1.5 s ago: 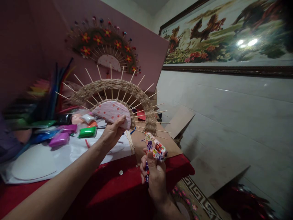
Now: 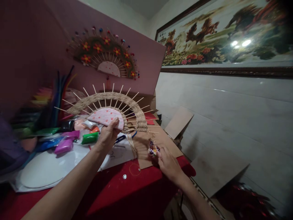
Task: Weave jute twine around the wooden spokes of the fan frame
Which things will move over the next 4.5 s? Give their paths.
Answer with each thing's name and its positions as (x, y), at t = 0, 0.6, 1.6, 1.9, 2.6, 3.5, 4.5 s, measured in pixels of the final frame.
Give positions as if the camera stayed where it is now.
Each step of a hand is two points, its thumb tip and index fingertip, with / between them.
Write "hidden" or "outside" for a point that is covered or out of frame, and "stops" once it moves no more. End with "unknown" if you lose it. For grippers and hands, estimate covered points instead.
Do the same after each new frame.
jute-woven fan frame with wooden spokes: (107, 112) (105, 113) (117, 120) (118, 122) (123, 124) stops
floral-patterned hot glue gun: (154, 150) (155, 145) (153, 152) (152, 151) (146, 147) stops
left hand: (119, 119)/(116, 118) (118, 119)/(115, 119) (126, 125)/(126, 125) (127, 126)/(131, 130) (66, 127)/(64, 130) (54, 132)/(55, 132) (62, 134)/(60, 133)
right hand: (159, 153)/(156, 147) (159, 149)/(156, 141) (158, 158)/(157, 147) (157, 156)/(155, 145) (151, 152)/(148, 142) stops

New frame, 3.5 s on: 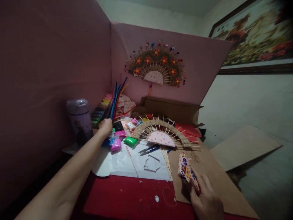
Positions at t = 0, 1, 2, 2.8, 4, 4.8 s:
floral-patterned hot glue gun: (186, 170) (187, 170) (187, 171) (190, 171) (203, 155) (202, 154)
left hand: (109, 126)/(109, 125) (113, 128)/(112, 126) (115, 122)/(113, 124) unknown
right hand: (190, 180)/(189, 168) (192, 180)/(190, 166) (191, 180)/(190, 167) (194, 179)/(194, 166) (200, 159)/(201, 154) (199, 159)/(200, 155)

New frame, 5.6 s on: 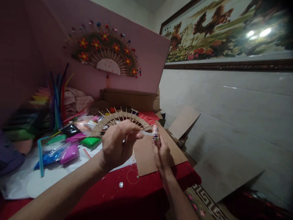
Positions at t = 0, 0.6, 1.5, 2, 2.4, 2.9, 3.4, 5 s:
long translucent glue stick: (144, 133) (144, 134) (144, 136) (144, 136) (146, 139) (144, 136) (143, 132) (211, 197)
left hand: (138, 134)/(142, 132) (160, 158)/(159, 164) (146, 141)/(145, 140) (149, 138)/(142, 147) (149, 143)/(148, 144) (149, 139)/(142, 146) (143, 134)/(141, 135) (197, 192)/(194, 192)

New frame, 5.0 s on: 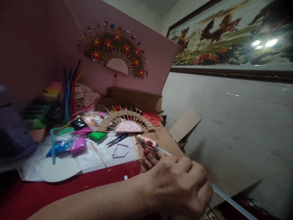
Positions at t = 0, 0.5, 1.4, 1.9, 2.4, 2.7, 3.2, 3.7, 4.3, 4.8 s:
jute-woven fan frame with wooden spokes: (128, 122) (128, 122) (128, 122) (131, 121) (128, 113) (115, 107) (110, 112) stops
floral-patterned hot glue gun: hidden hidden (171, 140) (172, 141) (172, 141) (176, 149) (166, 154) (165, 150) stops
long translucent glue stick: (214, 188) (197, 172) (204, 174) (204, 176) (205, 179) (202, 189) (201, 191) (202, 185) (202, 182) (201, 181)
left hand: (202, 184)/(198, 184) (190, 172)/(185, 170) (125, 128)/(123, 125) (125, 123)/(125, 124) (123, 119)/(124, 118) (120, 112)/(119, 111) (119, 119)/(118, 117) stops

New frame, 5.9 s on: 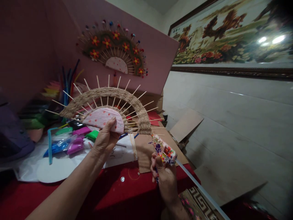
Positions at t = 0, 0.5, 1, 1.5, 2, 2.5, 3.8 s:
floral-patterned hot glue gun: (164, 150) (164, 150) (164, 151) (164, 152) (165, 154) (155, 154) (155, 154)
long translucent glue stick: (200, 186) (199, 186) (200, 187) (198, 190) (198, 193) (187, 192) (186, 190)
right hand: (156, 156)/(152, 158) (157, 156)/(152, 158) (157, 156)/(152, 158) (155, 157)/(152, 158) (157, 160)/(152, 158) (146, 161)/(144, 160) (145, 160)/(144, 160)

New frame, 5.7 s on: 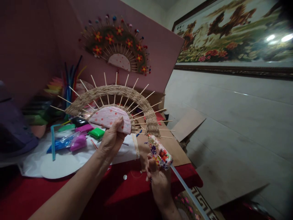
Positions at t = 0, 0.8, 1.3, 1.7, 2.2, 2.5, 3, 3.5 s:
jute-woven fan frame with wooden spokes: (111, 111) (109, 111) (106, 108) (108, 109) stops
floral-patterned hot glue gun: (159, 153) (190, 150) (172, 143) (158, 138) stops
long translucent glue stick: (189, 192) (220, 190) (172, 170) (144, 159) stops
left hand: (123, 118)/(120, 118) (121, 117)/(115, 115) (117, 115)/(113, 112) (118, 117)/(115, 113) stops
right hand: (149, 159)/(147, 163) (186, 153)/(179, 150) unknown

